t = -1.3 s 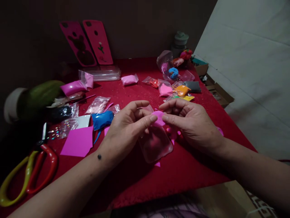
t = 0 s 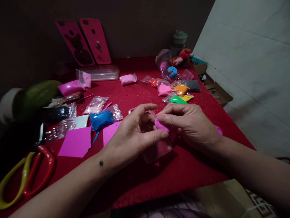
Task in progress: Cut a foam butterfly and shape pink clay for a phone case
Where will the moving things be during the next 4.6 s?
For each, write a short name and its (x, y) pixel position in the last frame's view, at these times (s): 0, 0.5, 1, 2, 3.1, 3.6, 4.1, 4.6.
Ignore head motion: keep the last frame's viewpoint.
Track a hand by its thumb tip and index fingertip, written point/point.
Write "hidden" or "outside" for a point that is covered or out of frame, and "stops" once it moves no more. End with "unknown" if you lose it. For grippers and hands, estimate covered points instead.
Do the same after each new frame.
lump of pink clay: (161, 125) (157, 122) (156, 125) (156, 119) (154, 119) (153, 121) (152, 119) (151, 119)
left hand: (171, 131)/(161, 109) (166, 124)/(157, 108) (158, 116)/(152, 103) (159, 118)/(152, 103) (156, 113)/(148, 102) (157, 114)/(148, 103) (155, 114)/(150, 104) (154, 116)/(149, 106)
right hand: (155, 119)/(158, 122) (156, 115)/(154, 118) (154, 120)/(155, 110) (153, 122)/(154, 112) (160, 109)/(159, 105) (152, 125)/(154, 113) (166, 115)/(164, 116) (173, 131)/(176, 129)

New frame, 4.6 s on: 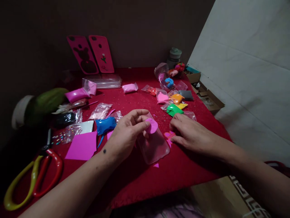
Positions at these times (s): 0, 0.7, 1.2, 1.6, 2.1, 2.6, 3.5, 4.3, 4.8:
lump of pink clay: (152, 125) (152, 128) (154, 131) (155, 131) (150, 125) (151, 127) hidden hidden hidden
pink foam butterfly: (169, 136) (160, 136) (159, 134) (161, 132) (172, 128) stops
opened plastic bag of pink clay: (204, 134) (204, 134) (204, 134) (204, 134) (204, 134) (205, 137) (193, 148) (190, 147) (187, 148)
left hand: (155, 122)/(151, 114) (155, 125)/(151, 116) (158, 127)/(155, 118) (157, 126)/(154, 117) (151, 121)/(152, 119) (163, 128)/(162, 131) (180, 147)/(182, 149) (179, 145)/(186, 149) (185, 151)/(187, 152)
right hand: (171, 135)/(173, 134) (160, 133)/(151, 112) (158, 131)/(152, 104) (159, 131)/(154, 105) (185, 117)/(179, 115) (203, 139)/(197, 125) (190, 150)/(190, 134) (190, 152)/(186, 142) (184, 153)/(184, 145)

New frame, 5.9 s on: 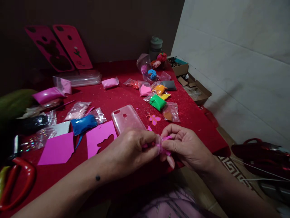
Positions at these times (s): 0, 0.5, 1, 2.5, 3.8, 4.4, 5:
lump of pink clay: (145, 146) (144, 130) (142, 125) hidden (143, 138) (138, 121) hidden
opened plastic bag of pink clay: (164, 144) (164, 141) (170, 134) (173, 132) (164, 137) (180, 125) (185, 124)
left hand: (161, 149)/(160, 158) (153, 133)/(150, 141) (139, 124)/(140, 126) (158, 131)/(157, 134) (159, 139)/(157, 146) (141, 122)/(142, 124) (132, 128)/(126, 129)
right hand: (160, 143)/(163, 141) (165, 138)/(168, 136) (173, 131)/(175, 130) (175, 130)/(178, 127) (165, 133)/(167, 128) (182, 119)/(180, 119) (119, 112)/(120, 127)

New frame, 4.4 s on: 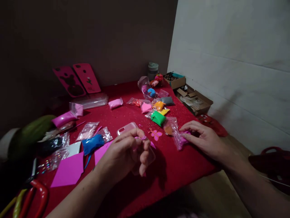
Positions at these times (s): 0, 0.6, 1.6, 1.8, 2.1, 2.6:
lump of pink clay: (141, 139) hidden (141, 132) (137, 136) (135, 139) (139, 137)
left hand: (143, 140)/(144, 142) (136, 145)/(131, 147) (137, 144)/(143, 138) (136, 140)/(134, 141) (138, 140)/(128, 135) (135, 147)/(135, 128)
right hand: (182, 133)/(180, 133) (125, 134)/(126, 146) (135, 124)/(132, 135) (138, 122)/(128, 139) (132, 132)/(124, 143) (130, 142)/(127, 140)

